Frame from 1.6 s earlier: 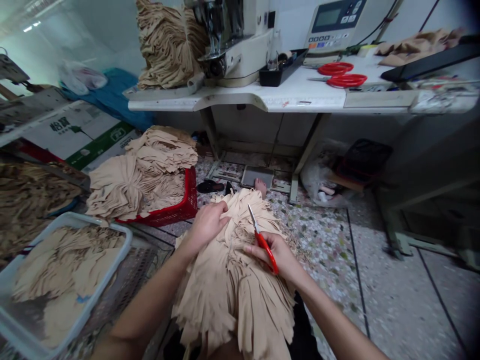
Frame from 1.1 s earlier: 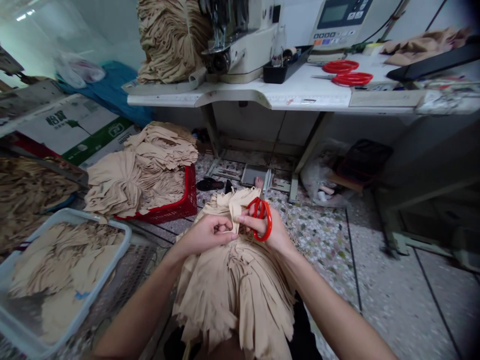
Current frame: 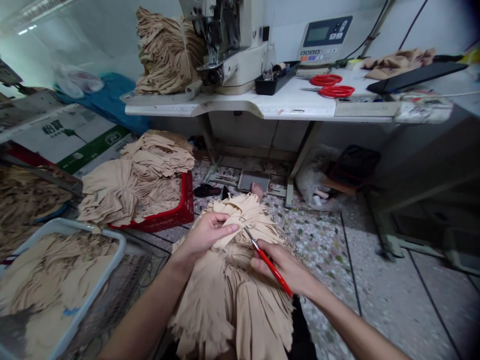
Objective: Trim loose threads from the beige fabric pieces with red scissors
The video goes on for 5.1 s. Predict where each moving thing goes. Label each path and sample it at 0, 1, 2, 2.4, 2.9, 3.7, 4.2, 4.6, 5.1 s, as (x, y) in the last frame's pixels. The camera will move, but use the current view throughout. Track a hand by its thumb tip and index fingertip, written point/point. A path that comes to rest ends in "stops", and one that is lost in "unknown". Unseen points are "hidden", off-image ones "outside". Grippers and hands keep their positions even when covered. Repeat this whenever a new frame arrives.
red-handled scissors: (263, 256) (267, 262) (264, 265) (274, 251) (249, 199) (275, 223) (274, 225) (264, 229) (269, 251)
left hand: (241, 228)/(241, 227) (245, 234)/(243, 235) (249, 251)/(240, 258) (220, 266)/(220, 267) (219, 221)/(222, 218) (244, 243)/(241, 234) (239, 238)/(236, 239) (249, 247)/(243, 249) (241, 221)/(239, 223)
right hand: (250, 262)/(260, 264) (253, 270)/(266, 270) (250, 279)/(270, 275) (259, 259)/(279, 259) (240, 203)/(247, 203) (248, 234)/(260, 230) (251, 232)/(261, 229) (243, 234)/(255, 228) (257, 254)/(271, 255)

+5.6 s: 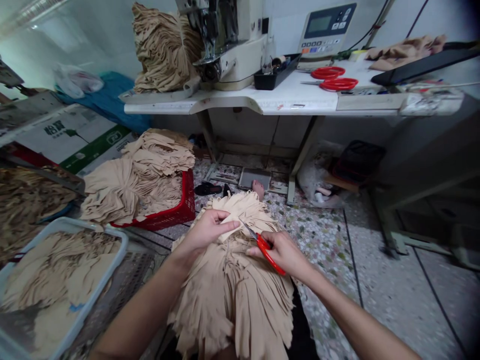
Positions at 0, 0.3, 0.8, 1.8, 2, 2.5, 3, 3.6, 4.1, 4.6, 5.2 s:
red-handled scissors: (263, 245) (265, 250) (260, 246) (268, 236) (267, 230) (274, 226) (259, 250) (260, 253) (260, 255) (272, 249) (266, 248)
left hand: (241, 225)/(239, 228) (244, 225)/(242, 228) (247, 230)/(244, 233) (230, 222)/(226, 224) (236, 238)/(233, 236) (244, 234)/(241, 235) (241, 222)/(238, 224) (240, 227)/(236, 232) (249, 239)/(246, 243) (232, 223)/(230, 224) (217, 253)/(217, 257)
right hand: (250, 249)/(268, 253) (252, 256)/(269, 257) (247, 252)/(266, 254) (251, 242)/(263, 248) (247, 237)/(258, 237) (251, 231)/(263, 233) (247, 255)/(257, 259) (248, 260)/(262, 265) (246, 263)/(262, 266) (257, 259)/(277, 260) (252, 257)/(269, 260)

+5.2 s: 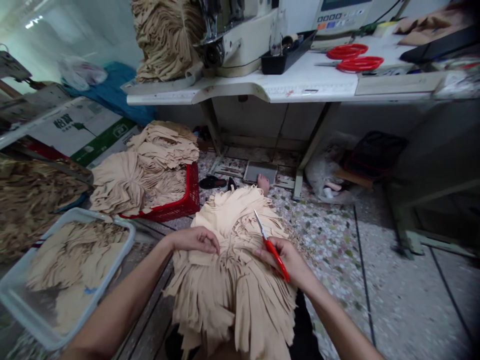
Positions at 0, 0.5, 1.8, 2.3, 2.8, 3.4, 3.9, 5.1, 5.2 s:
red-handled scissors: (269, 245) (276, 245) (270, 239) (265, 240) (266, 244) (275, 243) (275, 238) (275, 228) (277, 222)
left hand: (218, 249)/(219, 251) (234, 230)/(234, 230) (246, 215)/(242, 214) (248, 222)/(245, 223) (250, 228)/(248, 229) (244, 263)/(243, 261) (231, 209)/(233, 207) (247, 223)/(238, 219) (248, 232)/(242, 225)
right hand: (254, 254)/(272, 257) (259, 253)/(278, 258) (258, 247)/(272, 246) (254, 244)/(270, 247) (255, 250)/(270, 250) (258, 248)/(278, 253) (259, 244)/(278, 249) (252, 232)/(264, 228) (251, 225)/(265, 222)

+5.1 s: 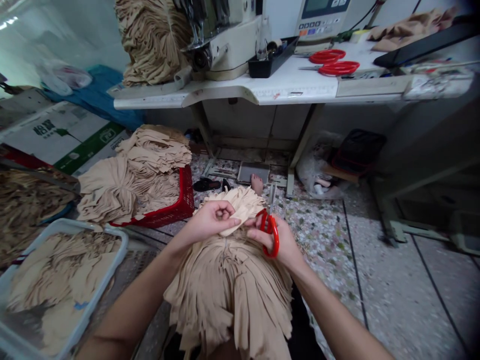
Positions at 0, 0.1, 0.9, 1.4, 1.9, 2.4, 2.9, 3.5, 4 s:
red-handled scissors: (269, 226) (271, 220) (274, 228) (264, 248) (265, 248) (264, 249) (274, 237) (240, 223) (230, 208)
bundle of beige fabric pieces: (230, 264) (231, 264) (230, 265) (231, 266) (232, 265) (232, 265) (229, 265) (226, 268) (220, 266)
left hand: (241, 223)/(233, 220) (243, 231)/(237, 226) (236, 222)/(236, 221) (242, 227)/(239, 229) (243, 228)/(232, 234) (245, 238)/(235, 245) (214, 222)/(211, 225) (212, 217)/(205, 213) (209, 225)/(216, 217)
right hand: (247, 232)/(259, 227) (246, 225)/(259, 221) (255, 232)/(267, 235) (252, 257)/(267, 256) (252, 259)/(271, 258) (249, 260)/(271, 260) (260, 246)/(278, 248) (224, 237)/(232, 227) (209, 227)/(222, 216)

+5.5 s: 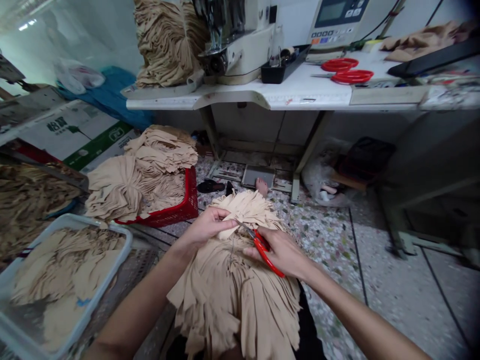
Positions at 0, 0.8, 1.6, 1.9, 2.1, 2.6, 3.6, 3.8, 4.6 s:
red-handled scissors: (259, 242) (262, 245) (281, 231) (274, 232) (261, 222) (261, 223) (260, 245) (257, 243) (255, 245)
left hand: (240, 224)/(240, 225) (244, 227)/(241, 231) (228, 225)/(228, 226) (236, 225)/(235, 226) (230, 239)/(232, 241) (218, 242)/(217, 235) (234, 223)/(234, 222) (235, 229)/(235, 231) (240, 239)/(232, 243)
right hand: (249, 249)/(262, 247) (250, 250)/(265, 250) (266, 240)/(283, 242) (257, 240)/(272, 243) (244, 230)/(255, 232) (239, 232)/(253, 230) (249, 252)/(264, 252) (244, 252)/(259, 250) (244, 256)/(261, 251)

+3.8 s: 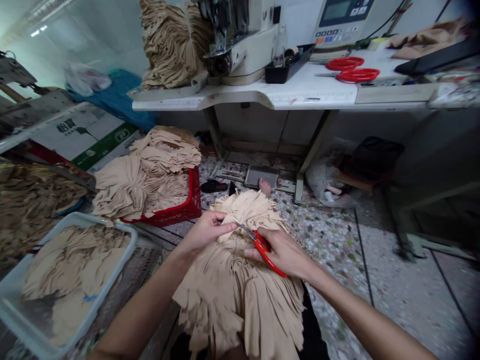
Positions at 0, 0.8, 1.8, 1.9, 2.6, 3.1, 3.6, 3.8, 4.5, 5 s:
red-handled scissors: (260, 242) (259, 244) (244, 218) (256, 215) (256, 216) (269, 210) (272, 243) (264, 242) (264, 241) (260, 240)
left hand: (239, 227)/(239, 230) (243, 238)/(236, 242) (229, 212)/(230, 211) (227, 212)/(228, 210) (227, 228)/(229, 217) (239, 230)/(235, 223) (235, 217)/(235, 217) (237, 221)/(237, 223) (242, 225)/(241, 228) (238, 240)/(235, 244)
right hand: (248, 251)/(263, 249) (247, 255)/(265, 251) (240, 221)/(245, 222) (252, 217)/(256, 219) (239, 224)/(252, 223) (246, 219)/(259, 218) (260, 248)/(275, 247) (256, 248)/(269, 245) (255, 247)/(269, 247) (249, 247)/(267, 247)

